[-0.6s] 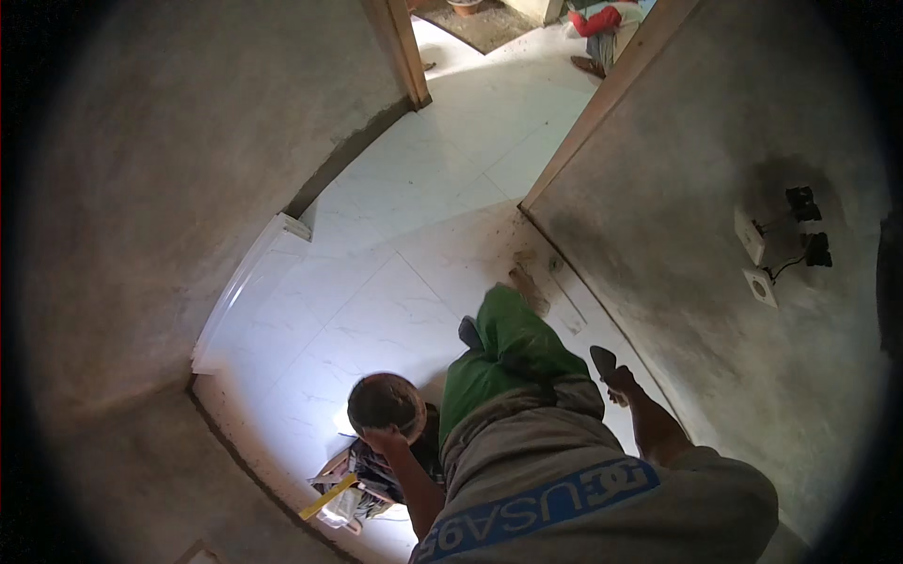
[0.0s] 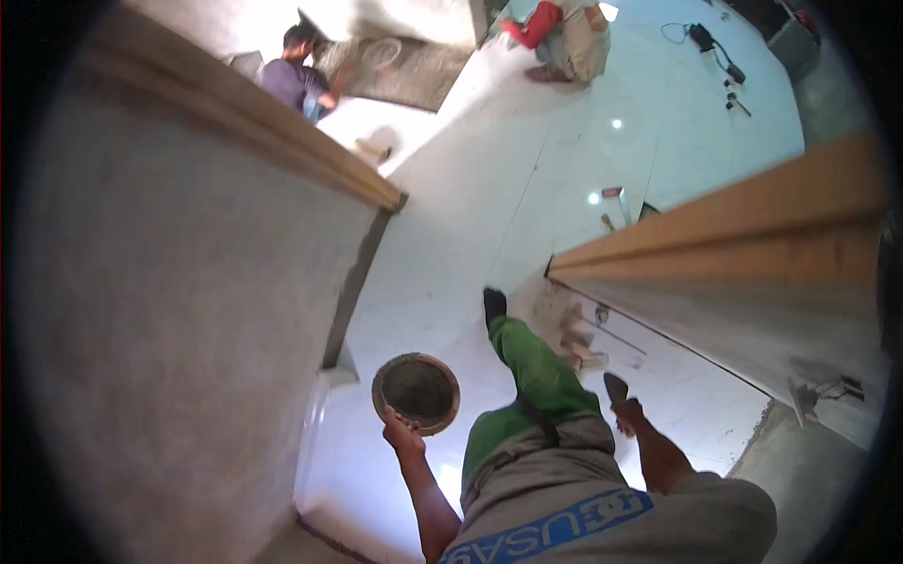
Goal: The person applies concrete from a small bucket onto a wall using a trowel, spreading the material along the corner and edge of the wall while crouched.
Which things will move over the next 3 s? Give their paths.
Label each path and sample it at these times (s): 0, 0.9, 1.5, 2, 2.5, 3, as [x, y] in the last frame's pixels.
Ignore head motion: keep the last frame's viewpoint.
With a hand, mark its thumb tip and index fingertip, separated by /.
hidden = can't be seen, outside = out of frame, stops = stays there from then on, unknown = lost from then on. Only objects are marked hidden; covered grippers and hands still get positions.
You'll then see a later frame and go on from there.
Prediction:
small round mortar bucket: [416, 393] [468, 217] [486, 217] [490, 225] [492, 223] [472, 201]
metal trowel with wooden handle: [618, 393] [475, 435] [505, 290] [503, 235] [492, 233] [501, 260]
left hand: [376, 411]/[386, 419] [475, 211]/[467, 227] [477, 197]/[472, 210] [482, 192]/[477, 199] [492, 189]/[488, 196] [475, 166]/[475, 171]
right hand: [604, 409]/[608, 416] [453, 441]/[450, 451] [484, 299]/[489, 306] [503, 250]/[506, 257] [491, 245]/[493, 253] [504, 272]/[500, 280]

